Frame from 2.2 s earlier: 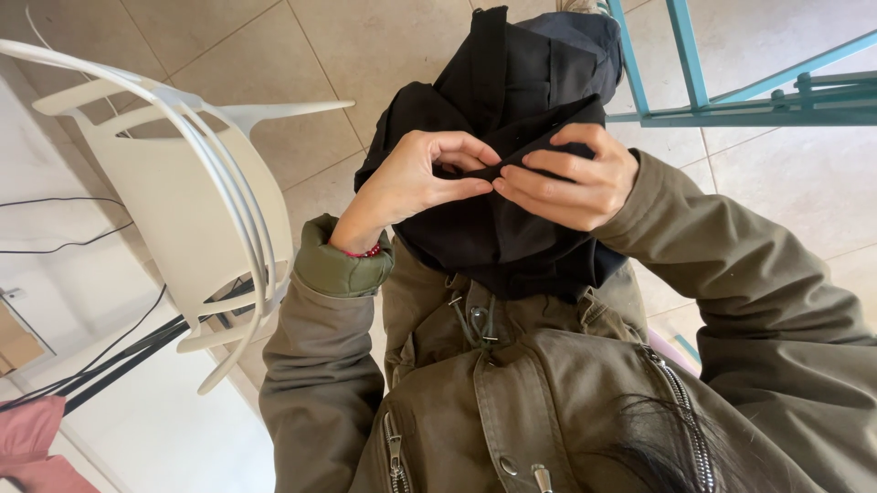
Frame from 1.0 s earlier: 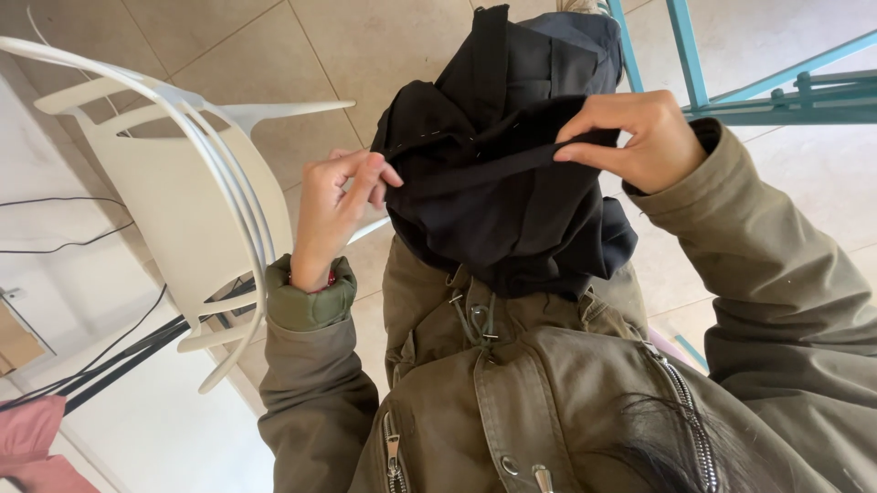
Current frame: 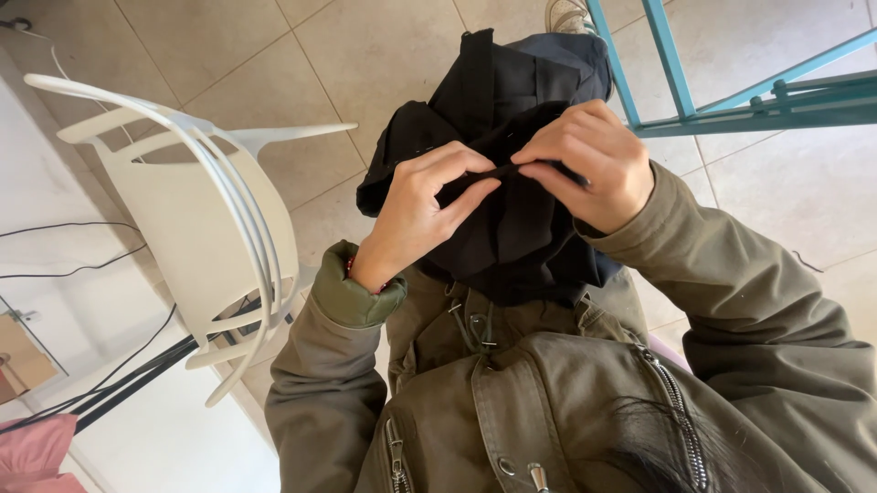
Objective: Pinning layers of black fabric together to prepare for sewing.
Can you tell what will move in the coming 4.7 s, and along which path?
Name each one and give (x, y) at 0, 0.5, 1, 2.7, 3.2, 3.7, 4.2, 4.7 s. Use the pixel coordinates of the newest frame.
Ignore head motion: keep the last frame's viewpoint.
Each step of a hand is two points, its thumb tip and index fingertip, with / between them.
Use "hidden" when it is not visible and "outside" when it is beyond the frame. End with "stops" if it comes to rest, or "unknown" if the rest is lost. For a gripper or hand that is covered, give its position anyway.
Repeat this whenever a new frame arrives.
black fabric garment: (499, 199) (502, 196) (494, 188) (527, 207) (521, 168) (504, 163) stops
small metal thread snips: hidden hidden hidden hidden (612, 213) (558, 216) (555, 217) (578, 212)
left hand: (496, 186)/(490, 169) (498, 182)/(495, 170) (511, 196)/(502, 174) (502, 185)/(526, 175) (528, 195)/(547, 186) (529, 217)/(543, 203) (529, 218)/(546, 205) (527, 211)/(539, 198)
right hand: (523, 170)/(527, 155) (524, 194)/(526, 140) (523, 171)/(524, 159) unknown

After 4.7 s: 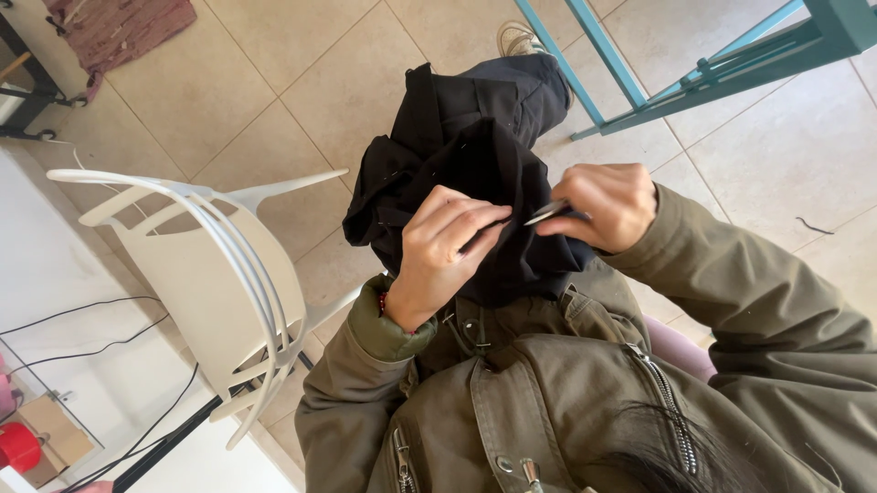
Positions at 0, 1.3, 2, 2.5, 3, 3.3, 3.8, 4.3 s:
black fabric garment: (466, 185) (487, 204) (496, 212) (483, 192) (471, 181) (470, 175) (521, 250) (611, 118)
left hand: (499, 220)/(503, 206) (413, 158)/(406, 154) (424, 168)/(415, 146) (393, 177)/(401, 184) (418, 237)/(430, 215) (479, 267)/(491, 230) (464, 177)/(477, 122) (445, 109)/(438, 97)
right hand: (539, 234)/(562, 201) outside unknown

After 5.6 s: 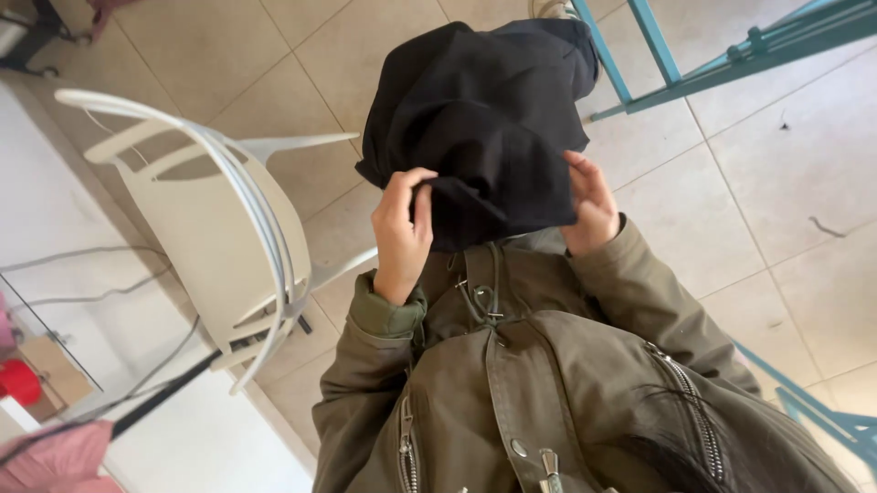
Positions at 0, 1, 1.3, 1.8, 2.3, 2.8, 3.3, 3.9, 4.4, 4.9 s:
black fabric garment: (477, 140) (485, 123) (484, 118) (484, 116) (494, 124) (495, 142) (472, 132) (470, 148) (492, 155) (501, 158)
left hand: (428, 194)/(429, 180) (388, 45)/(375, 22) (407, 57)/(388, 11) (291, 129)/(268, 57) (388, 200)/(380, 161) (421, 214)/(393, 188) (406, 231)/(429, 207) (386, 215)/(412, 186) (367, 215)/(383, 190) (387, 217)/(389, 188)
right hand: (571, 210)/(565, 155) outside outside outside (614, 174)/(621, 146) (581, 225)/(593, 163) (490, 224)/(487, 204) (535, 238)/(530, 223) (509, 244)/(507, 226) (511, 253)/(508, 232)

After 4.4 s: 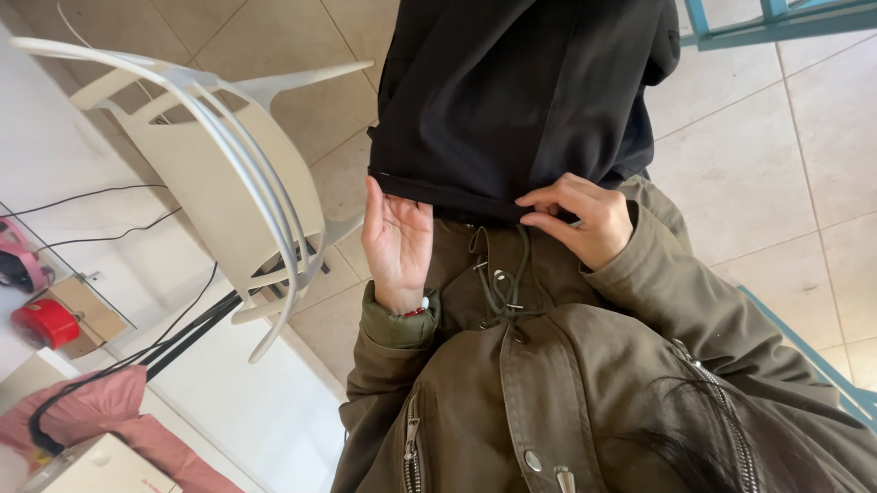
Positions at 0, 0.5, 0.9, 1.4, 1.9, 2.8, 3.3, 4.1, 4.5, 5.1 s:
black fabric garment: (514, 107) (525, 108) (527, 109) (534, 107) (539, 100) (539, 108) (535, 108) (537, 109) (529, 110) (526, 117)
left hand: (364, 181)/(381, 150) (387, 182)/(389, 147) (376, 189)/(386, 151) (469, 216)/(461, 198) (518, 195)/(524, 172) (523, 214)/(523, 197) (523, 213)/(521, 196) (523, 208)/(518, 200) (495, 240)/(497, 210) (390, 190)/(415, 165)
right hand: (528, 215)/(526, 195) (529, 225)/(527, 201) (540, 221)/(539, 191) (540, 210)/(545, 187) (539, 210)/(544, 192) (536, 215)/(541, 200) (535, 216)/(539, 202) (532, 217)/(538, 199) (532, 207)/(534, 193) (516, 204)/(514, 191)

